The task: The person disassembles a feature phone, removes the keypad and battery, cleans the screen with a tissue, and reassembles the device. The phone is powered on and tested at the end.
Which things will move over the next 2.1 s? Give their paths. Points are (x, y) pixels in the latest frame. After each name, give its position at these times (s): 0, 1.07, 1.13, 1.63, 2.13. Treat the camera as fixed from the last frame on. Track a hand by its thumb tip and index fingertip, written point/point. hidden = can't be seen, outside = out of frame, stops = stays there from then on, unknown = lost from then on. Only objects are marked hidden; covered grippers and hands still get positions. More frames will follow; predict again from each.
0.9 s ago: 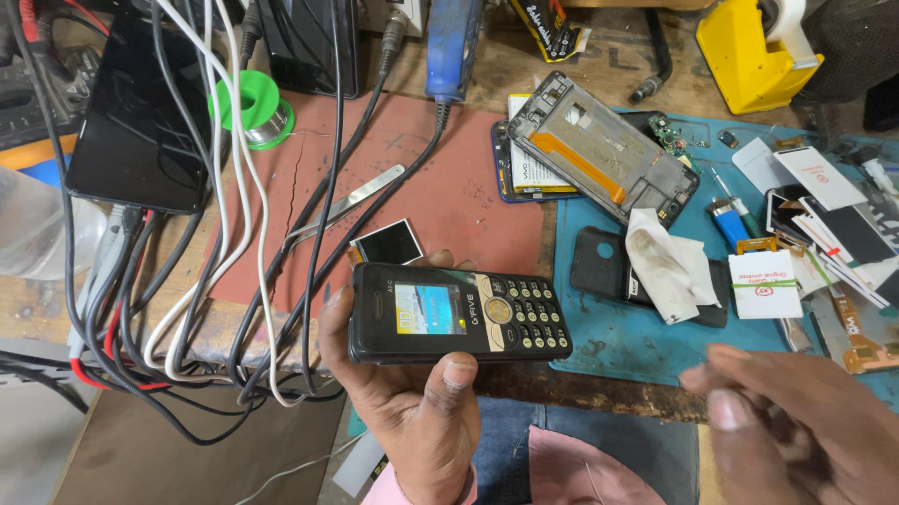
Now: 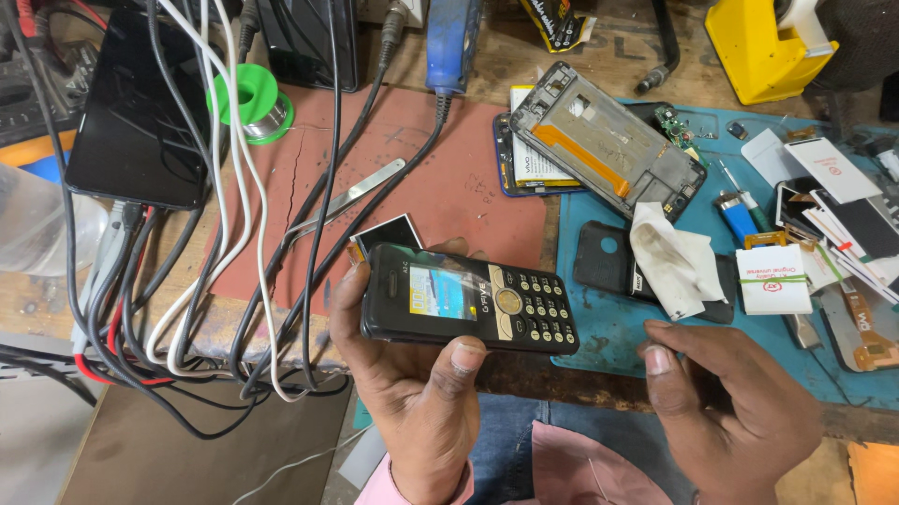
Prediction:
black feature phone: (469, 300) (524, 310) (528, 308) (553, 293) (541, 292)
left hand: (478, 348)/(361, 268) (523, 351)/(454, 236) (526, 353)/(454, 233) (385, 409)/(390, 321) (395, 391)/(416, 321)
right hand: (652, 344)/(666, 322) (567, 391)/(632, 294) (573, 385)/(647, 293) (570, 350)/(638, 298) unknown

